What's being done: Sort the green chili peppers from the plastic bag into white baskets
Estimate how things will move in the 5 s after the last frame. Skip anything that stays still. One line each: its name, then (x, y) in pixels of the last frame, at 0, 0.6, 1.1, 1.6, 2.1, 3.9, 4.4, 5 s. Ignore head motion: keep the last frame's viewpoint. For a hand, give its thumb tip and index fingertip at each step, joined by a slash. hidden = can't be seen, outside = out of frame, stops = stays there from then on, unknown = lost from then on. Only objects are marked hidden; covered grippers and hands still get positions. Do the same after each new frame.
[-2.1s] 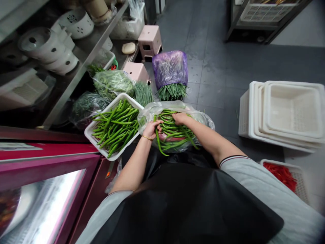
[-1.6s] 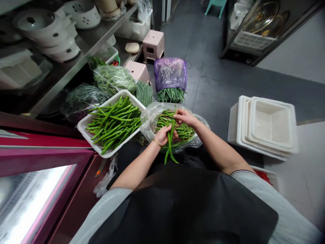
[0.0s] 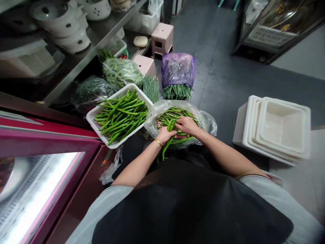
bunch of green chili peppers: (169, 134) (152, 135) (166, 133) (168, 121) (180, 124) (180, 123) (178, 121) (175, 119)
left hand: (178, 131)/(175, 130) (156, 124)/(155, 125) (175, 121)/(171, 119) (177, 111)/(173, 111) (185, 127)/(185, 123) (182, 130)/(181, 125) (179, 128)/(179, 124) (176, 126)/(176, 122)
right hand: (174, 124)/(178, 128) (164, 122)/(166, 116) (167, 114)/(168, 113) (186, 117)/(185, 115) (193, 122)/(196, 123) (189, 128)/(190, 130) (185, 129)/(184, 128) (186, 127)/(185, 127)

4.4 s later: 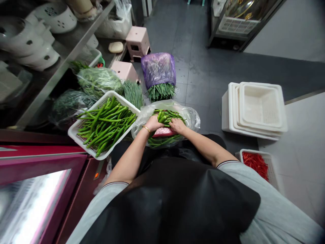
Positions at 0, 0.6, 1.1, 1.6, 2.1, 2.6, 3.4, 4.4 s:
bunch of green chili peppers: (162, 119) (159, 118) (161, 118) (163, 118) (165, 118) (168, 117) (165, 117) outside
right hand: (171, 125)/(172, 125) (172, 124)/(172, 123) (171, 122)/(172, 121) (170, 121)/(169, 120) (174, 124)/(175, 124) (173, 119)/(171, 118) (174, 120)/(176, 121) (173, 124)/(172, 123)

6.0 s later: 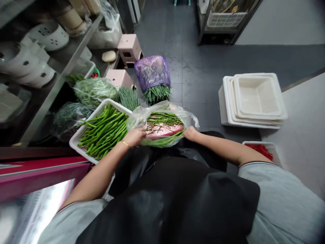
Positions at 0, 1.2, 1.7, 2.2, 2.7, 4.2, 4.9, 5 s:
bunch of green chili peppers: hidden hidden hidden hidden (162, 115) (169, 132) (158, 120) (160, 120)
left hand: (144, 135)/(144, 137) (160, 136)/(161, 136) (169, 128)/(169, 126) (161, 121)/(162, 121) (163, 116)/(165, 114) (168, 134)/(168, 132) (161, 124)/(162, 121) (163, 124)/(163, 122)

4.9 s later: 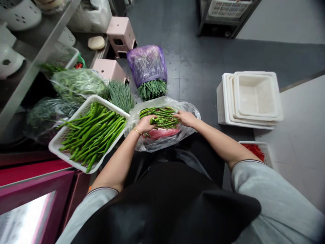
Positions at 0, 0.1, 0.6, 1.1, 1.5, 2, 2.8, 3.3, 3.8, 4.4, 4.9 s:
bunch of green chili peppers: (153, 121) (156, 122) (155, 115) (159, 123) (155, 124) (166, 123) (159, 127) (159, 131) (156, 132) (159, 130) (157, 129)
left hand: (157, 125)/(158, 122) (159, 125)/(159, 123) (157, 119)/(157, 117) (163, 128)/(163, 124) (159, 130)/(160, 125) (163, 126)/(165, 121) (158, 131)/(160, 125) (156, 133)/(159, 131) (154, 136)/(157, 133) (157, 133)/(162, 120) (157, 132)/(160, 127)
right hand: (176, 120)/(174, 119) (176, 120)/(176, 119) (175, 122)/(175, 120) (169, 127)/(173, 128) (171, 118)/(172, 119) (172, 122)/(173, 124) (155, 112)/(155, 113) (165, 132)/(168, 134) (169, 117)/(169, 117) (169, 122)/(170, 124) (166, 121)/(166, 123)

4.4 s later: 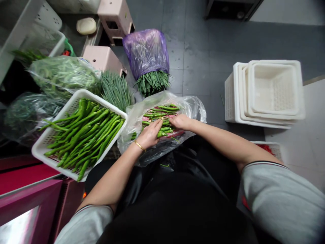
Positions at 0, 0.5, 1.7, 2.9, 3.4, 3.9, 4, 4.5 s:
bunch of green chili peppers: (160, 132) (158, 132) (163, 131) (161, 131) (162, 139) (124, 118) (132, 114) (144, 131)
left hand: (159, 136)/(164, 120) (158, 136)/(162, 130) (162, 136)/(164, 130) (160, 137)/(163, 129) (161, 142)/(167, 134) (146, 120)/(138, 108) (151, 122)/(139, 103) (156, 133)/(151, 120)
right hand: (172, 122)/(173, 124) (168, 122)/(169, 123) (171, 112)/(171, 110) (171, 124)/(173, 132) (144, 112)/(145, 113) (175, 135)/(179, 132) (161, 136)/(164, 132) (150, 119)/(159, 126)

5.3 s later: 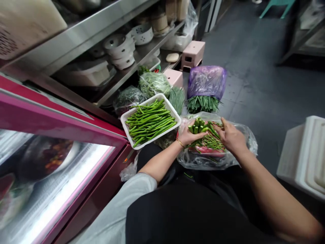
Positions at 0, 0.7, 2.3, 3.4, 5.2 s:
bunch of green chili peppers: (198, 128) (146, 106) (158, 113) hidden (156, 121)
clear plastic bag of chilies: (215, 142) (215, 142) (211, 136) (220, 140) (217, 132)
left hand: (208, 133)/(204, 125) (143, 100)/(147, 96) (161, 105)/(155, 96) (200, 110)/(195, 115) (207, 136)/(203, 135)
right hand: (211, 131)/(215, 123) (194, 150)/(192, 141) (197, 156)/(194, 157) (249, 126)/(274, 114) (210, 108)/(209, 107)

